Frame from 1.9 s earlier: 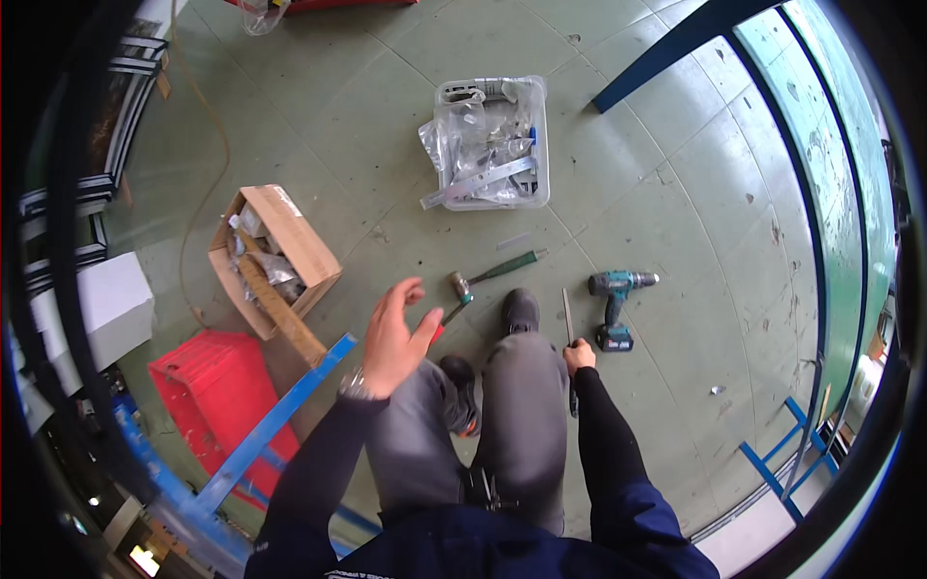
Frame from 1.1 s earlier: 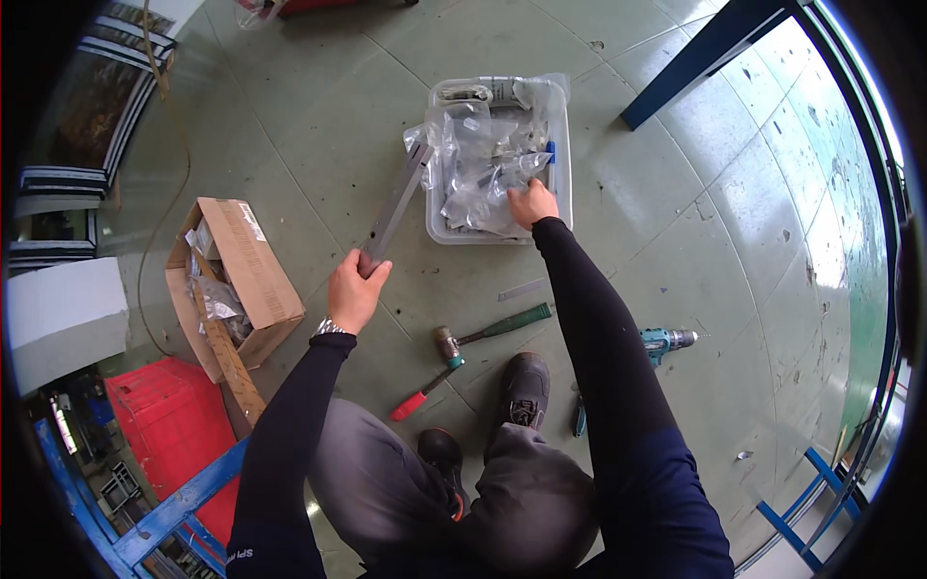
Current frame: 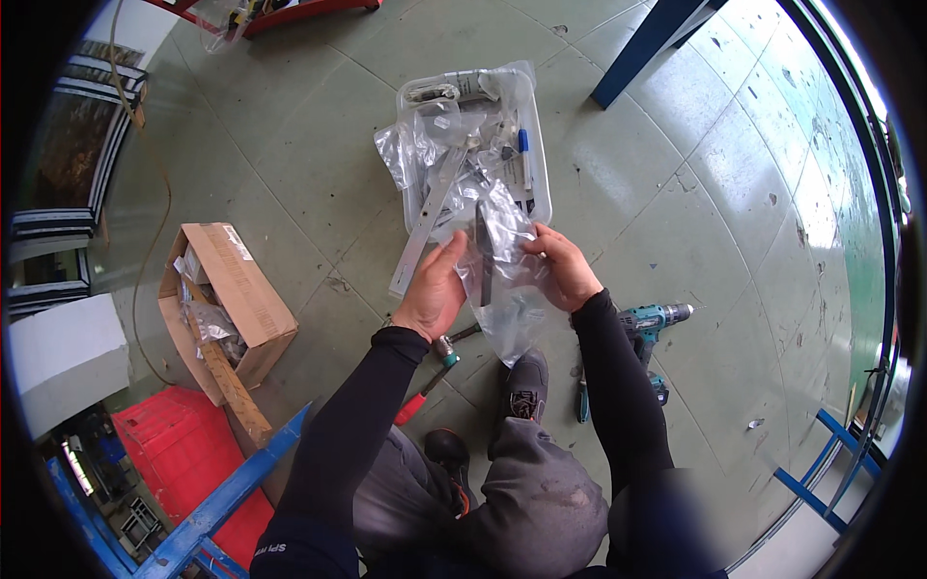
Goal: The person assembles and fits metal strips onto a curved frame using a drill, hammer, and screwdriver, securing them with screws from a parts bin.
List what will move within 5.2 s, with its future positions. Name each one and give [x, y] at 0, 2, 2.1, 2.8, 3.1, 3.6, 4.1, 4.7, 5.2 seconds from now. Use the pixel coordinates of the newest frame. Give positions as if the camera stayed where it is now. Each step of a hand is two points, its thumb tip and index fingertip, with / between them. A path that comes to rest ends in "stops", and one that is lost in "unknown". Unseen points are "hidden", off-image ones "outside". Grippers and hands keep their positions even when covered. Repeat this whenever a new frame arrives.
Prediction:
clear plastic bag: [501, 268] [415, 390] [414, 375] [445, 325] [499, 299] [551, 270] [561, 269] [569, 257] [573, 276]
small thin metal blade: [513, 287] [513, 287] [513, 287] [500, 285] [568, 283] [595, 293] [542, 258] [580, 266] [602, 271]
left hand: [468, 239]/[489, 226] [381, 342]/[390, 351] [369, 347]/[378, 356] [395, 320]/[404, 328] [440, 295]/[445, 301] [495, 264]/[500, 258] [492, 244]/[496, 239] [502, 253]/[506, 245] [501, 242]/[503, 248]
right hand: [531, 244]/[512, 229] [613, 239]/[614, 233] [601, 261]/[604, 256] [509, 278]/[506, 272] [558, 285]/[557, 285] [587, 304]/[582, 294] [531, 269]/[520, 254] [574, 260]/[568, 248] [525, 268]/[527, 236]

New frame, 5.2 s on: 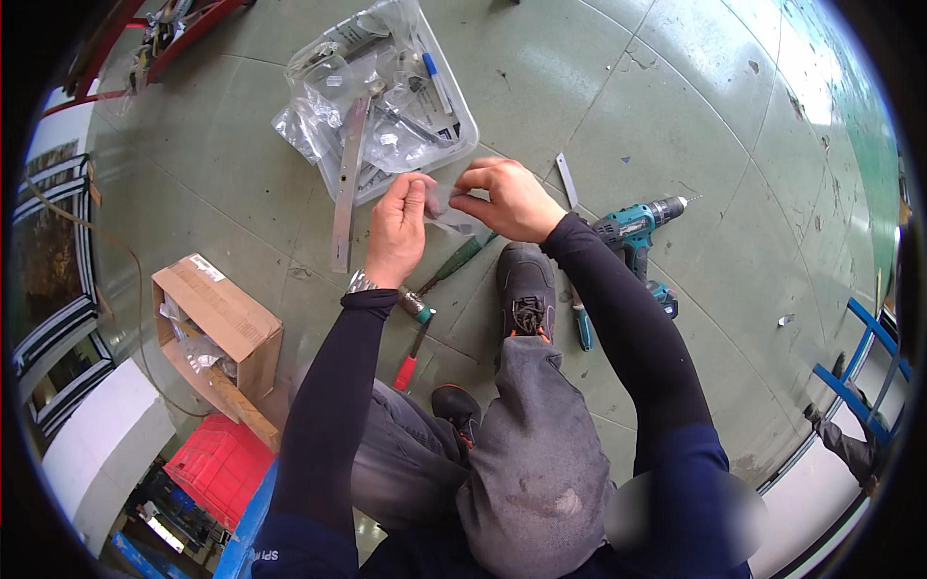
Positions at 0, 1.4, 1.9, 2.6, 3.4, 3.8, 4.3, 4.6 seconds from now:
clear plastic bag: [449, 211] [403, 243] [415, 232] [425, 223] [483, 262] [489, 258] [442, 154] [391, 93]
black lever handle: hidden hidden hidden hidden [474, 264] [480, 251] [531, 210] [515, 201]
left hand: [419, 181]/[430, 186] [410, 225]/[415, 239] [430, 242]/[434, 241] [439, 235]/[426, 246] [445, 236]/[445, 243] [440, 215]/[453, 231] [366, 142]/[390, 155] [383, 138]/[382, 142]
right hand: [457, 201]/[452, 164] [422, 256]/[432, 235] [440, 251]/[438, 240] [460, 238]/[462, 234] [478, 278]/[482, 276] [488, 272]/[485, 278] [556, 242]/[539, 266] [526, 247]/[511, 263]

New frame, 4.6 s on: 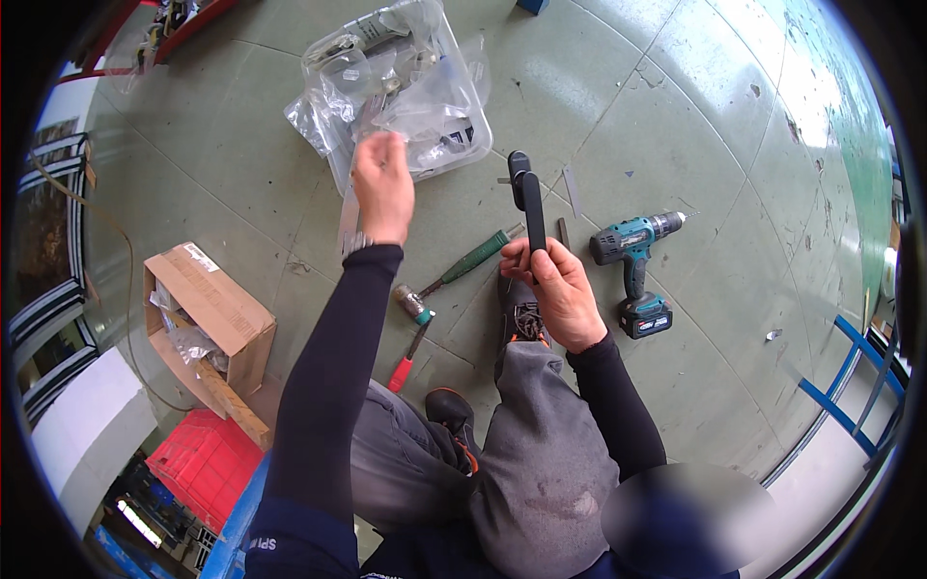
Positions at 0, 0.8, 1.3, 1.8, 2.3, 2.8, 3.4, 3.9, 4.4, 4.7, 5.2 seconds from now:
long aluminium channel strip with holes: [356, 181] [356, 181] [355, 173] [363, 184] [219, 347] [301, 322] [331, 357] [362, 386] [313, 367] [305, 359] [324, 340]
black lever handle: [530, 206] [504, 242] [512, 254] [538, 254] [305, 370] [335, 327] [324, 367] [346, 410] [335, 385] [356, 396] [363, 380]
left hand: [398, 135]/[394, 139] [473, 205]/[494, 210] [365, 180]/[330, 173] [367, 189]/[372, 199] [221, 340]/[255, 292] [301, 317]/[321, 275] [318, 332]/[357, 319] [339, 354]/[383, 310] [310, 355]/[340, 308] [309, 349]/[320, 298] [327, 330]/[320, 281]
right hand: [539, 251]/[522, 266] [501, 254]/[498, 262] [510, 262]/[515, 257] [537, 266]/[542, 261] [309, 423]/[343, 356] [323, 344]/[350, 321] [350, 383]/[318, 355] [360, 405]/[327, 392] [337, 413]/[359, 381] [332, 402]/[367, 378] [333, 377]/[368, 364]

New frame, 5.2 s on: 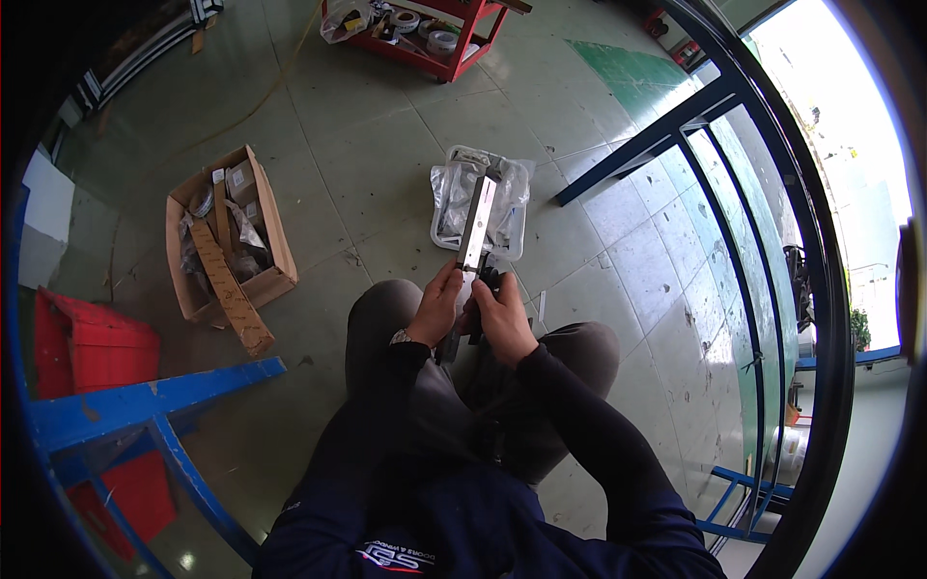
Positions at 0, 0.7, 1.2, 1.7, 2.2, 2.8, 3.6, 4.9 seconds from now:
long aluminium channel strip with holes: [468, 269] [476, 285] [475, 294] [467, 291] [466, 294] [460, 278] [460, 272] [401, 276]
black lever handle: [484, 294] [493, 277] [489, 268] [485, 252] [489, 257] [478, 267] [472, 291] [490, 278]
left hand: [458, 272]/[461, 251] [466, 276]/[482, 282] [463, 275]/[486, 277] [458, 273]/[480, 275] [458, 275]/[478, 281] [449, 267]/[466, 285] [447, 269]/[458, 262] [391, 251]/[405, 248]
right hand: [475, 281]/[486, 290] [510, 290]/[495, 270] [514, 264]/[480, 250] [542, 242]/[557, 216] [486, 285]/[494, 235] [480, 281]/[511, 254] [461, 271]/[474, 262] [472, 257]/[479, 262]

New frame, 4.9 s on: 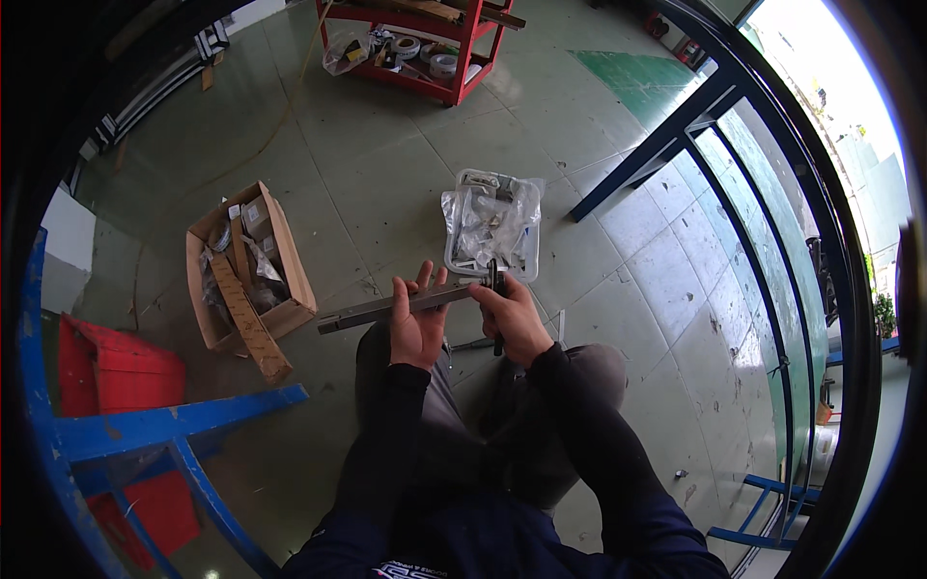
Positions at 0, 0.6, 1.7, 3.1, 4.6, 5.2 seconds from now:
long aluminium channel strip with holes: [408, 305] [424, 305] [444, 310] [443, 318] [448, 309] [445, 309]
black lever handle: [495, 304] [468, 296] [478, 316] [453, 320] [465, 311] [466, 310]
left hand: [397, 282]/[411, 278] [412, 286]/[437, 270] [464, 315]/[459, 280] [464, 307]/[465, 288] [430, 287]/[445, 293] [428, 287]/[444, 293]
right hand: [476, 284]/[484, 288] [463, 291]/[467, 290] [471, 280]/[486, 291] [442, 316]/[470, 295] [451, 309]/[469, 306] [454, 308]/[466, 308]

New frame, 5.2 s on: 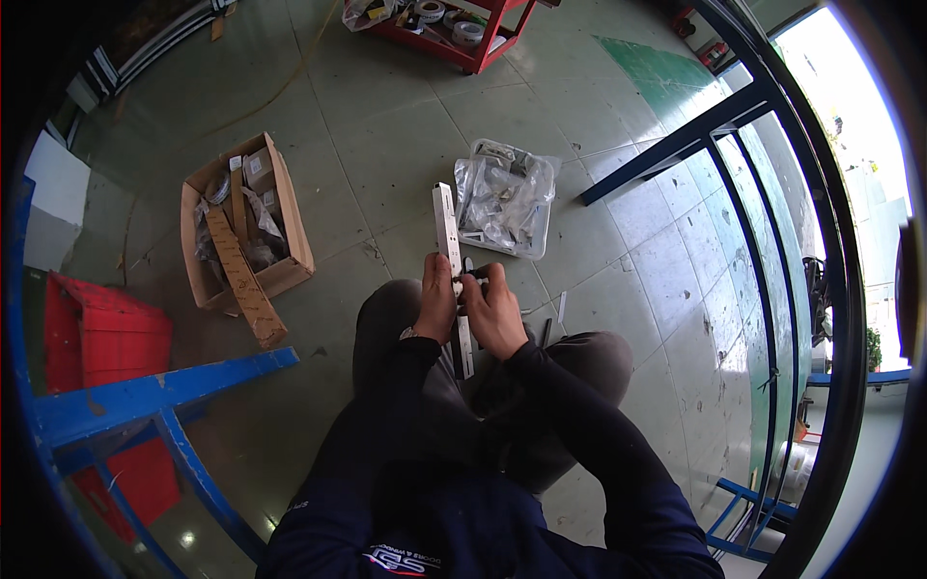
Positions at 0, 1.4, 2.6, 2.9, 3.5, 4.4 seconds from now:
long aluminium channel strip with holes: [453, 279] [454, 279] [443, 278] [460, 286] [457, 296] [479, 287]
black lever handle: [477, 282] [478, 282] [502, 278] [488, 278] [509, 268] [498, 314]
left hand: [439, 256]/[453, 263] [434, 252]/[451, 258] [427, 246]/[448, 257] [446, 253]/[465, 257] [443, 246]/[483, 256] [472, 264]/[483, 245]
right hand: [465, 279]/[476, 280] [465, 276]/[479, 276] [507, 251]/[505, 262] [483, 264]/[492, 269] [501, 265]/[512, 268] [497, 282]/[515, 296]

